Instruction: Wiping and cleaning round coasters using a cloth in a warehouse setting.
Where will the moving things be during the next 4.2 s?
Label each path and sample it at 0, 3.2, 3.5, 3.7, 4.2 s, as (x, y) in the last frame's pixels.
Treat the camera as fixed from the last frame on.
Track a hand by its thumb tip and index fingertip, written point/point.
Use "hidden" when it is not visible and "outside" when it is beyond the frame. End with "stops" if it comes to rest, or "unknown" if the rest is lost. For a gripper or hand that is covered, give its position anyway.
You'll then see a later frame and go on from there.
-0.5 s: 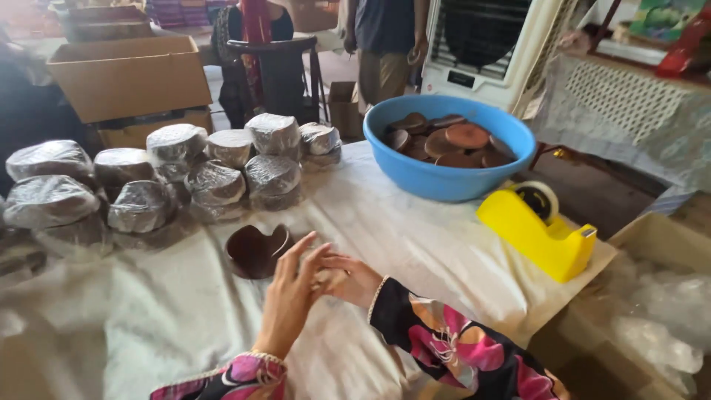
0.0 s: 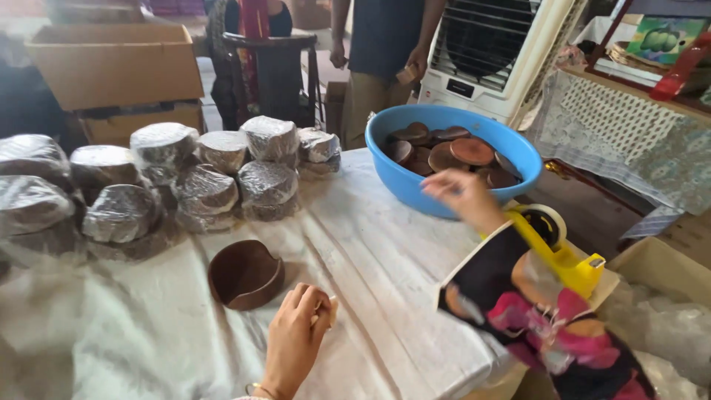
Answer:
white wiping cloth: (331, 310) hidden hidden hidden (356, 368)
dark engraved wooden coaster: hidden hidden hidden (433, 145) (441, 258)
right hand: (429, 191)/(425, 185) (412, 169)/(412, 153) (421, 163)/(417, 153) (434, 143)/(434, 126) (437, 264)/(421, 241)

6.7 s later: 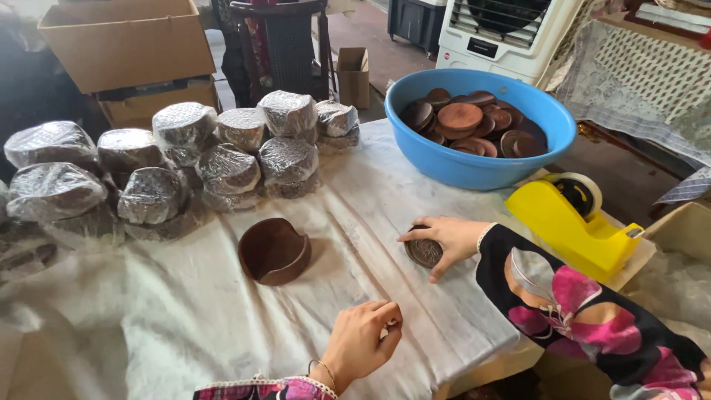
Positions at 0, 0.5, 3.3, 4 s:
white wiping cloth: (386, 330) (391, 336) hidden (398, 342)
left hand: (395, 329)/(392, 329) (401, 336)/(397, 333) (409, 334)/(403, 332) (407, 343)/(402, 340)
right hand: (436, 283)/(399, 239) (439, 263)/(409, 231) (464, 109)/(462, 101) (448, 261)/(420, 215)

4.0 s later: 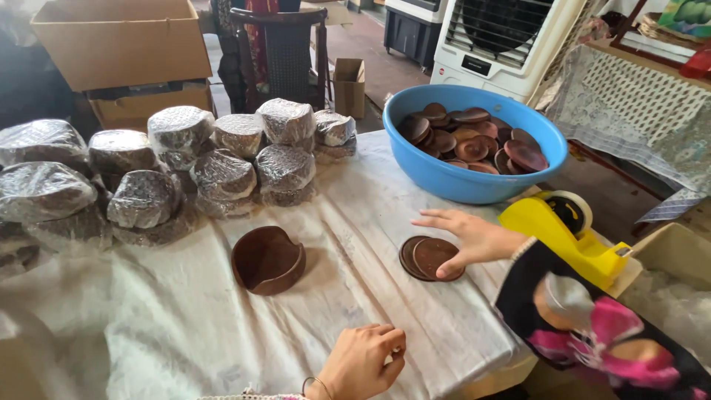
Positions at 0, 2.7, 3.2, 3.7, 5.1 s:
reddish-brown wooden coaster: (438, 258) (441, 225) stops
golden-brown engraved wooden coaster: hidden hidden (413, 112) (449, 123) (446, 233)
right hand: (440, 277)/(414, 229) (443, 127)/(436, 121) (429, 127)/(421, 125) (465, 114)/(468, 107) (443, 251)/(436, 204)

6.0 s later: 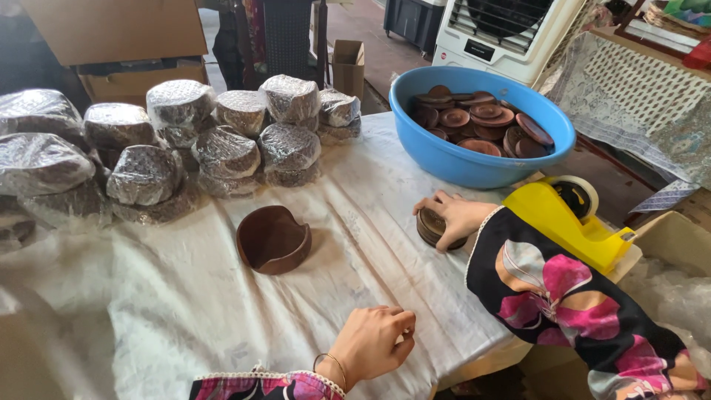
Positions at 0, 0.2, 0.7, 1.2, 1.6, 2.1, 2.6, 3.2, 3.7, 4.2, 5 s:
white wiping cloth: hidden hidden hidden (325, 248) (369, 224) (356, 232) (360, 228) (366, 222) (346, 261) (325, 269) (332, 260)
golden-brown engraved wooden coaster: (440, 222) (439, 219) (443, 218) (451, 216) (451, 216) (459, 201) (451, 178) (352, 245) (343, 245) (332, 245) (320, 249)
left hand: (407, 340)/(403, 337) (406, 339)/(401, 335) (414, 346)/(410, 342) (319, 251)/(298, 229) (384, 267)/(350, 225) (461, 228)/(460, 182) (437, 186)/(442, 179) (317, 225)/(329, 218) (304, 232)/(357, 226) (277, 224)/(323, 196) (262, 222)/(319, 192)
right hand: (443, 252)/(414, 212) (440, 252)/(415, 209) (437, 238)/(425, 195) (376, 225)/(332, 227) (369, 218)/(364, 198) (375, 221)/(369, 207) (357, 242)/(353, 236) (375, 214)/(348, 210) (348, 273)/(337, 240) (331, 309)/(311, 271) (344, 284)/(319, 276)

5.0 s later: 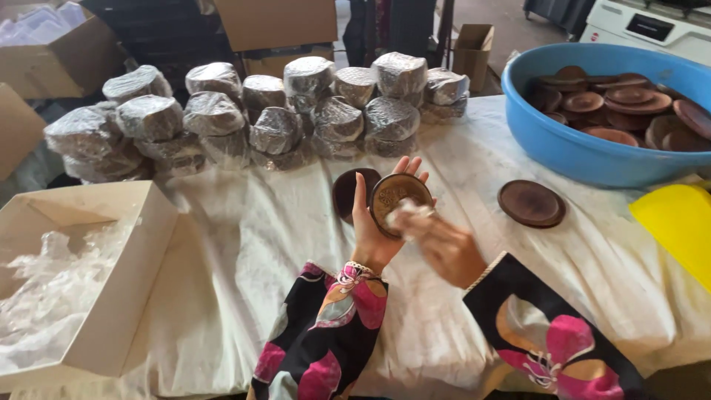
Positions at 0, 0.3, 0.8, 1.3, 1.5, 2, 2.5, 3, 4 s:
white wiping cloth: (409, 216) (401, 221) (405, 231) (461, 210) (480, 203) (457, 199) (429, 188) (433, 209) (478, 205)
golden-brown engraved wooden coaster: (400, 203) (413, 208) (415, 208) (430, 201) (442, 207) (426, 203) (422, 219) stops
left hand: (357, 175)/(408, 157) (373, 182)/(420, 168) (364, 183)/(424, 168) (395, 200)/(423, 202) (422, 193)/(433, 180) (414, 194)/(429, 189) (383, 190)/(444, 190) (391, 197)/(441, 187) (403, 193)/(425, 181)
right hand: (417, 241)/(395, 225) (413, 243)/(394, 220) (398, 277)/(392, 222) (429, 214)/(428, 196) (449, 202)/(451, 198) (459, 200)/(459, 192) (427, 221)/(429, 183) (420, 234)/(436, 176) (471, 190)/(471, 209)

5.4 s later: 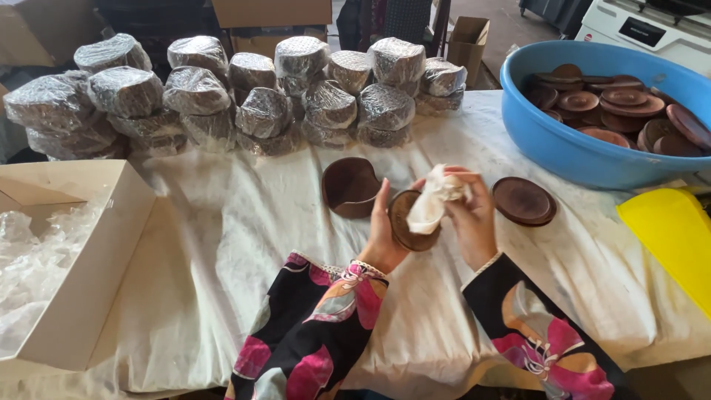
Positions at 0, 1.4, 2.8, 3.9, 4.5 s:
white wiping cloth: (434, 198) (417, 194) (462, 199) hidden (482, 192)
golden-brown engraved wooden coaster: (413, 220) (412, 213) (421, 198) (435, 197) (417, 196)
left hand: (380, 182)/(421, 180) (367, 171)/(427, 165) (410, 186)/(428, 183) (456, 229)/(431, 170) (413, 188)/(424, 180)
right hand: (442, 198)/(448, 176) (429, 209)/(414, 184) (450, 188)/(447, 193) (439, 194)/(429, 181) (502, 176)/(478, 177)

